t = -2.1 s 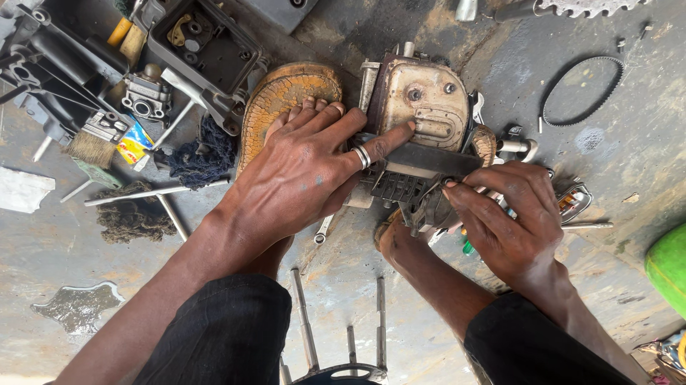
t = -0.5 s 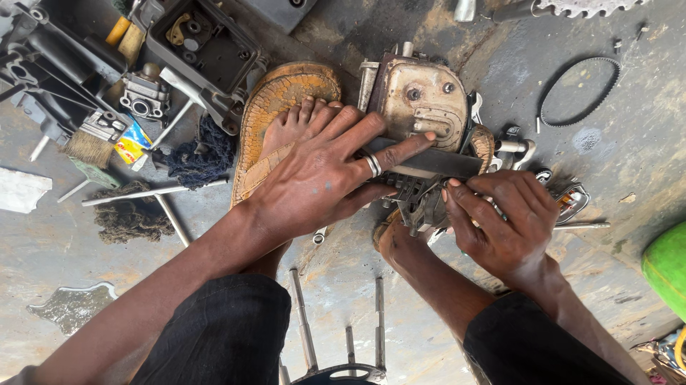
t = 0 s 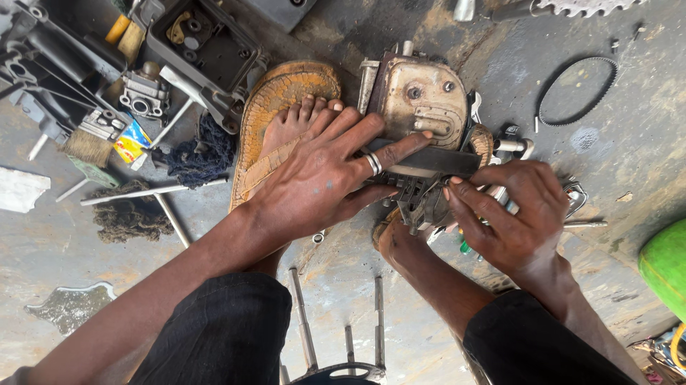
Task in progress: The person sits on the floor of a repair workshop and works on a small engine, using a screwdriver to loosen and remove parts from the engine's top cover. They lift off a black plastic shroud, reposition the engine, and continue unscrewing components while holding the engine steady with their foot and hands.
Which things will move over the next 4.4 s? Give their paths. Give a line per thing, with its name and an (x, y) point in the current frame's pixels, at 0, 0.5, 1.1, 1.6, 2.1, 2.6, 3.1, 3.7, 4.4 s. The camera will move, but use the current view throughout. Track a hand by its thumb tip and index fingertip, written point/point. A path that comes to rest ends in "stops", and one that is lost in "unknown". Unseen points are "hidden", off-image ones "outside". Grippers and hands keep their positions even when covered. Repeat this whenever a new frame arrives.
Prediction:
orange T-handle screwdriver: hidden hidden (477, 225) (581, 221) (548, 221) (480, 250) (487, 215) (523, 196) (514, 213)
right hand: (450, 192)/(455, 188) (448, 189)/(456, 188) (485, 238)/(492, 208) (563, 227)/(579, 210) (554, 232)/(579, 197) (489, 270)/(467, 244) (496, 235)/(490, 181) (530, 239)/(539, 168) (532, 239)/(527, 181)

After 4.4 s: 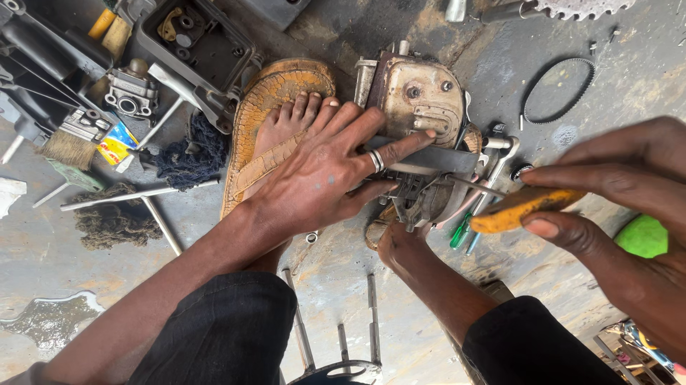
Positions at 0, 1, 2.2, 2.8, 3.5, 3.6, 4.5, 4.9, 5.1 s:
orange T-handle screwdriver: (514, 205) (507, 219) (486, 222) (515, 218) (511, 225) (511, 222) (504, 224) (507, 228) (495, 229)
right hand: (531, 229)/(527, 174) (508, 252)/(487, 174) (513, 264)/(499, 182) (496, 241)/(481, 188) (483, 254)/(437, 185) (498, 271)/(446, 195) (510, 268)/(489, 178) (490, 248)/(451, 192) (492, 227)/(451, 168)

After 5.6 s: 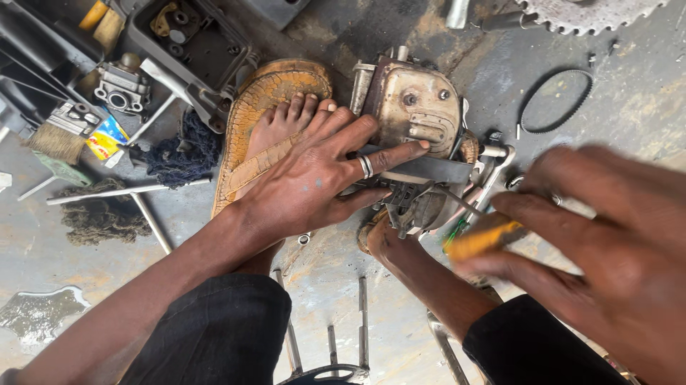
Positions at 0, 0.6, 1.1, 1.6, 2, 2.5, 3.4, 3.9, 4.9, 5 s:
orange T-handle screwdriver: (485, 232) (487, 217) (482, 245) (470, 239) (460, 233) (467, 220) (475, 203) (476, 225) (476, 288) (474, 286)
left hand: (380, 202)/(425, 147) (382, 200)/(424, 148) (383, 201)/(424, 148) (380, 202)/(422, 149) (377, 201)/(422, 151) (379, 205)/(425, 148) (324, 221)/(346, 123) (341, 218)/(357, 118) (331, 222)/(341, 122) (331, 220)/(342, 115)
right hand: (477, 264)/(471, 197) (469, 228)/(439, 152) (489, 280)/(486, 212) (429, 260)/(429, 228) (424, 250)/(412, 253) (449, 291)/(415, 244) (477, 247)/(467, 209) (460, 227)/(452, 204) (469, 203)/(467, 188) (463, 196)/(467, 191)

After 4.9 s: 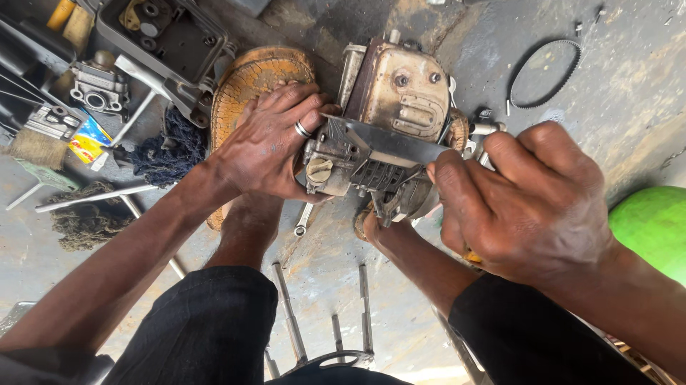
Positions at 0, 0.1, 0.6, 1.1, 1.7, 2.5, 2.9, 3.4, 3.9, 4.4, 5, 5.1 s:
small metal engine: (386, 134) (386, 134) (387, 133) (388, 133) (391, 130) (390, 130) (392, 130) (391, 130) (392, 130) (392, 130) (393, 126) (400, 124)
orange T-handle screwdriver: (472, 255) (469, 253) (468, 249) (633, 187) (500, 98) (487, 101) stops
left hand: (328, 207)/(330, 105) (327, 205)/(330, 98) (325, 202)/(330, 108) (327, 200)/(334, 106) (341, 196)/(357, 101) (345, 192)/(353, 115) (343, 194)/(358, 104) (339, 198)/(355, 101) (330, 204)/(374, 117) (319, 211)/(370, 123) (335, 211)/(373, 118) (337, 216)/(369, 102)
right hand: (461, 174)/(458, 159) (454, 166)/(458, 161) (430, 187)/(459, 171) (563, 145)/(577, 143) (505, 76)/(514, 54) (477, 117)/(474, 101) (474, 126)/(470, 108) (465, 143)/(463, 124) (401, 216)/(449, 140) (395, 227)/(448, 141) (385, 214)/(453, 135) (395, 211)/(466, 128)

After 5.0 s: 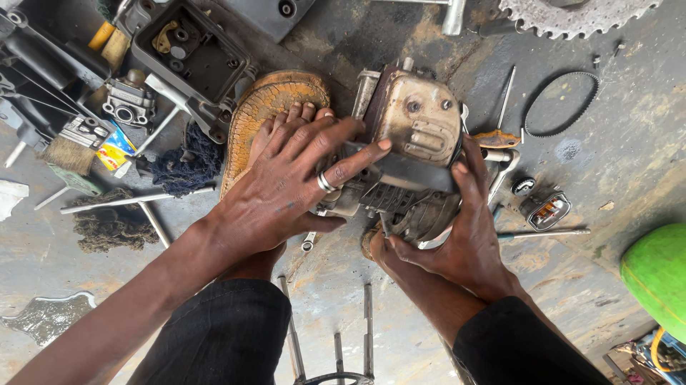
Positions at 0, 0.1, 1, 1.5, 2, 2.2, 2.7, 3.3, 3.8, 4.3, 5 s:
small metal engine: (400, 153) (407, 151) (434, 145) (446, 146) (417, 118) (432, 121) (458, 124) (433, 127) (432, 125) (408, 117) (415, 137)
left hand: (338, 232)/(379, 146) (341, 237)/(375, 130) (382, 226)/(372, 108) (396, 233)/(404, 110) (377, 224)/(376, 83) (401, 225)/(397, 98) (426, 221)/(460, 94) (342, 163)/(333, 80) (382, 178)/(350, 133) (341, 181)/(302, 133) (370, 202)/(303, 96)
right hand: (389, 237)/(457, 166) (400, 235)/(472, 160) (457, 233)/(535, 134) (426, 215)/(457, 165) (426, 210)/(469, 129) (437, 207)/(479, 127) (422, 244)/(491, 131) (413, 208)/(477, 111) (427, 208)/(503, 112) (423, 217)/(494, 109) (419, 231)/(483, 144)

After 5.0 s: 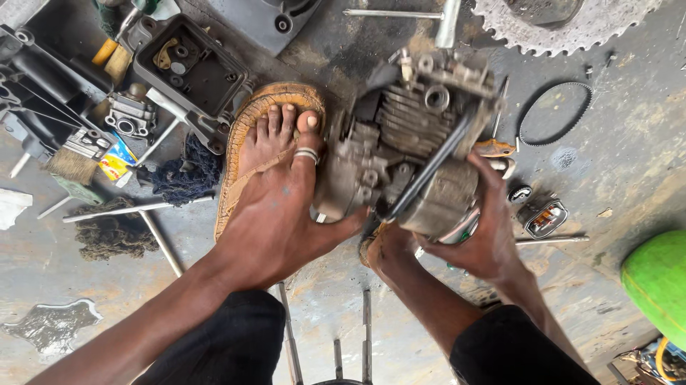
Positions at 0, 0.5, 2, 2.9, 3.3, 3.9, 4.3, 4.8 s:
small metal engine: (407, 150) (397, 170) (405, 163) (399, 164) (404, 170) (406, 175) (430, 194) (444, 188)
left hand: (363, 213)/(298, 111) (342, 236)/(314, 176) (345, 221)/(316, 196) (436, 70)/(406, 81) (440, 71)/(403, 102) (476, 106)/(454, 94) (470, 157)/(461, 113) (473, 177)/(475, 123)
right hand: (413, 240)/(474, 157) (400, 246)/(457, 190) (414, 234)/(469, 184) (432, 231)/(476, 187) (433, 229)/(471, 186) (434, 231)/(470, 188) (432, 231)/(468, 185) (464, 214)/(472, 172)

